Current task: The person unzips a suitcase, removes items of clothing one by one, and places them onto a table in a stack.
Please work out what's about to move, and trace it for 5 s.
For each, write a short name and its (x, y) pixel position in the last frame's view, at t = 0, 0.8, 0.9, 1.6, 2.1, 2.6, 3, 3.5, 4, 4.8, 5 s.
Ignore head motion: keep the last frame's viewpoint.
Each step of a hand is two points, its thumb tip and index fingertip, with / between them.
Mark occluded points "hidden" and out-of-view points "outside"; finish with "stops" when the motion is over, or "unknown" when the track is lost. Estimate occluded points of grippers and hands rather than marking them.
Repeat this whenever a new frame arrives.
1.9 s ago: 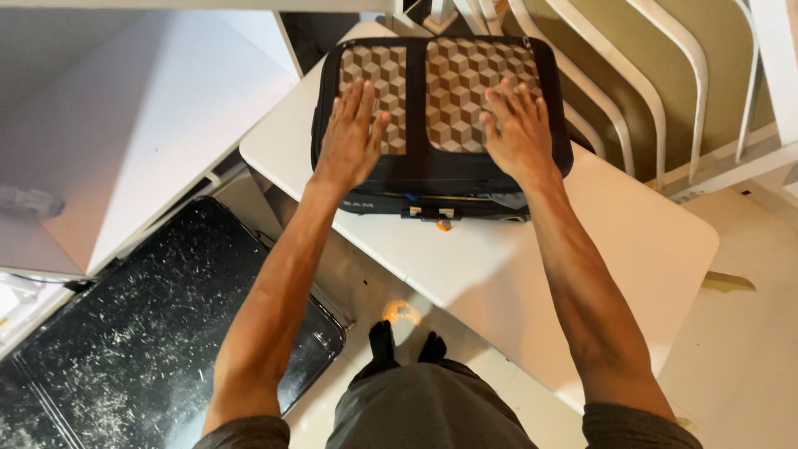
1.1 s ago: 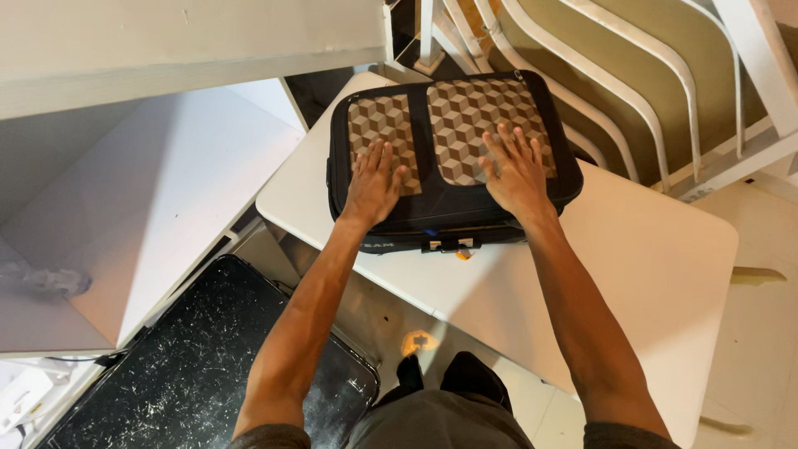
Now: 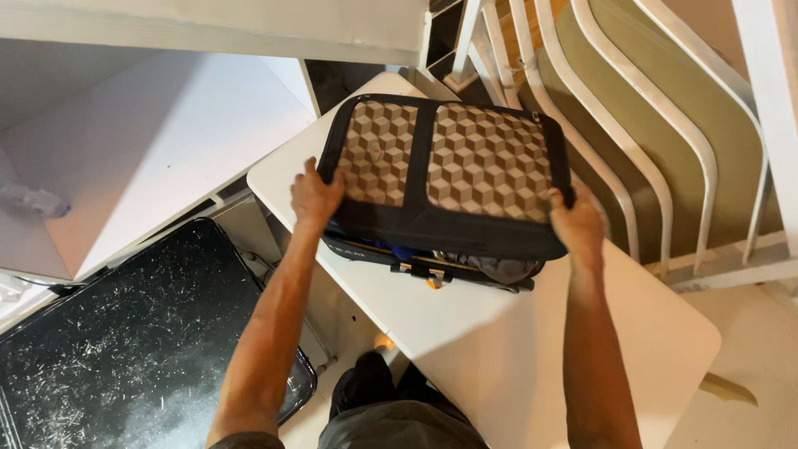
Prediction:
black suitcase with patterned lid: (444, 190) (494, 178) (499, 177) (495, 186) (504, 177) (493, 171) (489, 170) (492, 163) (447, 154) stops
blue shirt with white lettering: hidden (436, 157) (436, 157) (436, 157) (436, 157) (436, 157) (436, 157) (436, 157) (436, 157) (307, 247) (257, 292)
left hand: (342, 174)/(312, 158) (398, 45)/outside (406, 48)/(392, 2) (396, 103)/(390, 99) (404, 72)/(397, 65) (400, 66)/(392, 62) (394, 82)/(383, 88) (384, 92)/(374, 92) (420, 177)/(394, 138) (266, 258)/(283, 236) (205, 306)/(235, 283)
right hand: (553, 192)/(573, 184) (692, 91)/(683, 91) (671, 86)/(688, 78) (628, 125)/(642, 121) (631, 142)/(637, 139) (620, 135)/(628, 126) (611, 131)/(632, 127) (596, 138)/(645, 141) (523, 176)/(561, 161) (363, 230)/(376, 215) (346, 222)/(360, 216)

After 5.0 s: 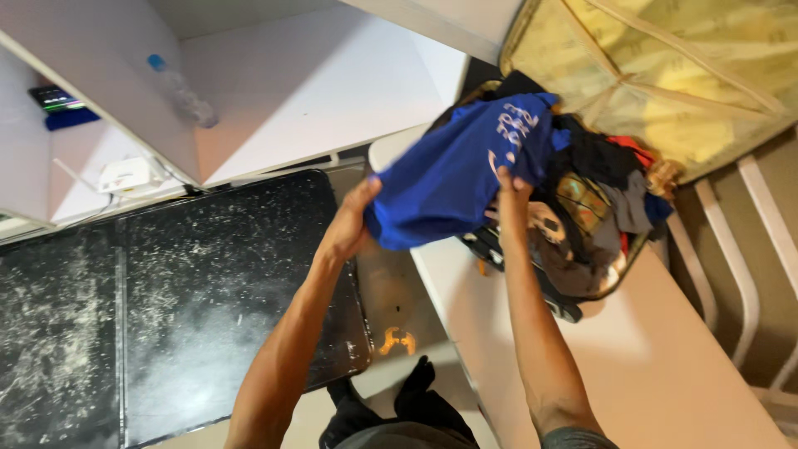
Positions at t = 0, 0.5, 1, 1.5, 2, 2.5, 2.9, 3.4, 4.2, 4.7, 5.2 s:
blue shirt with white lettering: (455, 172) (250, 234) (124, 282) (185, 300) (179, 301) (179, 301) (179, 301) (179, 301) (174, 356) (127, 369) outside
plain blue garment: (557, 140) (557, 140) (557, 140) (510, 159) (501, 149) (171, 236) outside (165, 279) (214, 305) (164, 280) (125, 236)
left hand: (377, 183)/(398, 178) (210, 220)/(270, 229) (94, 250)/(92, 238) (182, 264)/(186, 256) (303, 216)/(307, 212) (178, 248)/(203, 232) outside (196, 313)/(212, 305) (146, 319)/(154, 315) (73, 354)/(88, 362) outside
right hand: (497, 169)/(505, 172) (290, 237)/(277, 209) (358, 226)/(342, 209) (472, 208)/(482, 181) (448, 122)/(449, 115) (145, 303)/(133, 302) (109, 207)/(103, 229) (269, 286)/(254, 259) (290, 318)/(283, 268) (257, 217)/(262, 215) (131, 176)/(137, 175)

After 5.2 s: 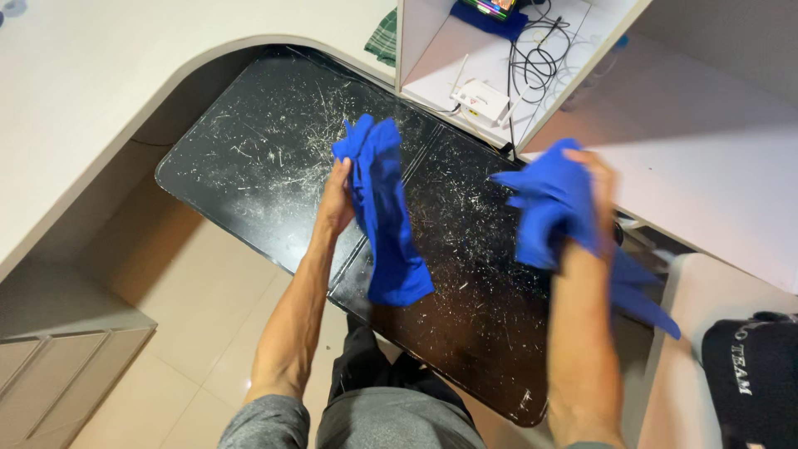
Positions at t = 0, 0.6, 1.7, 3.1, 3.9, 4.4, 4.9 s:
blue shirt with white lettering: (384, 218) (374, 250) (291, 97) (297, 121) (323, 123) stops
plain blue garment: (561, 218) (418, 210) (365, 122) (357, 134) (359, 114) stops
left hand: (349, 161)/(361, 152) (346, 184)/(351, 184) (264, 113)/(264, 114) (277, 122)/(278, 89) (428, 196)/(430, 165) (516, 234)/(529, 202) (626, 289)/(643, 263)
right hand: (572, 158)/(565, 154) (408, 219)/(440, 176) (367, 130)/(357, 103) (399, 144)/(410, 134) (503, 208)/(523, 186) (571, 263)/(598, 242) (746, 356)/(777, 351)

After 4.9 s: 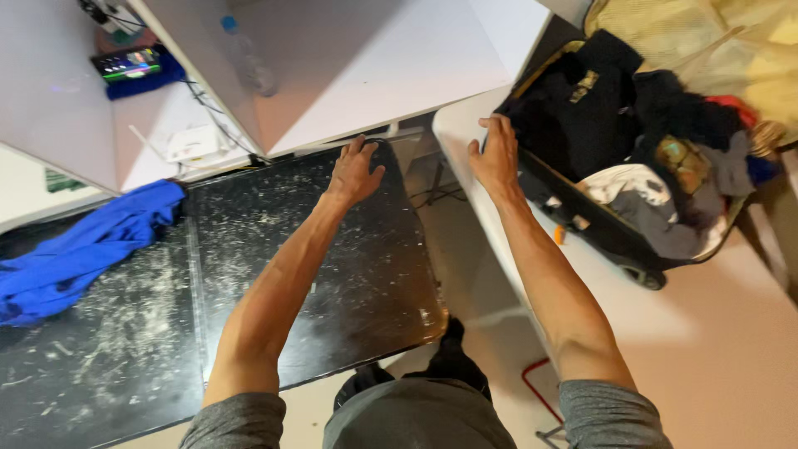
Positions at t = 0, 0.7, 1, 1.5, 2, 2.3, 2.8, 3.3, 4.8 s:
black shorts with gold print: (580, 106) (585, 98) (603, 86) (367, 179) (300, 251) (257, 206) (158, 262) stops
plain black garment: hidden hidden hidden (528, 155) (528, 155) (528, 155) (528, 155) (528, 155) (261, 232)
left hand: (381, 172)/(373, 145) (513, 137)/(517, 119) (517, 100)/(513, 106) (351, 178)/(351, 159) (271, 227)/(274, 239) (148, 259)/(178, 233) (222, 265)/(238, 263) (421, 163)/(425, 164) (166, 220)/(179, 220)
right hand: (475, 143)/(482, 123) (589, 116)/(601, 110) (590, 84)/(595, 86) (399, 225)/(391, 222) (311, 194)/(310, 192) (284, 120)/(278, 107) (349, 154)/(354, 118) (516, 135)/(534, 103) (331, 254)/(335, 249)

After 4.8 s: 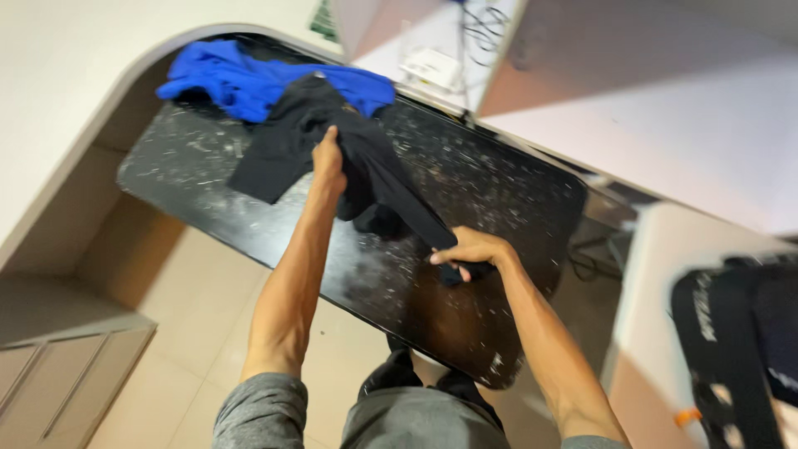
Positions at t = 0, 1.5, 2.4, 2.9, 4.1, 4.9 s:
black shorts with gold print: (299, 137) (357, 208) (341, 202) (328, 264) stops
plain black garment: (393, 193) (436, 234) (470, 251) (470, 251) (470, 251) hidden
black shirt with white print: (791, 337) (791, 337) (791, 337) outside (613, 219) (385, 222)
left hand: (331, 124)/(338, 129) (334, 222)/(325, 195) (388, 197)/(394, 180) (580, 251)/(592, 242) (596, 183)/(613, 178) (330, 199)/(318, 207)
right hand: (433, 260)/(436, 255) (441, 240)/(455, 200) (513, 238)/(527, 225) (727, 318)/(768, 298) (619, 239)/(710, 191) (485, 235)/(503, 201)

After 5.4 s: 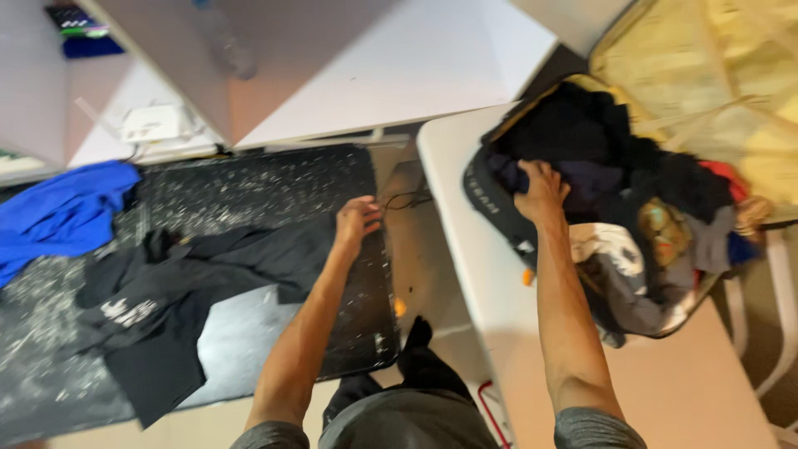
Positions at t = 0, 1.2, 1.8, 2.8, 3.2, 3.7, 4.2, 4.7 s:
navy garment with red trim: (561, 181) (332, 147) (235, 235) (137, 318) (53, 377) outside (2, 398) outside
left hand: (363, 205)/(370, 199) (226, 147)/(263, 126) (172, 233)/(148, 247) (120, 356)/(112, 328) outside outside (31, 373)/outside (45, 323)/outside
right hand: (519, 194)/(521, 164) (317, 192)/(308, 133) (250, 181)/(249, 184) (220, 303)/(195, 282) (226, 369)/(227, 351) (68, 398)/(39, 369) (102, 337)/(89, 319) (182, 325)/(164, 259)

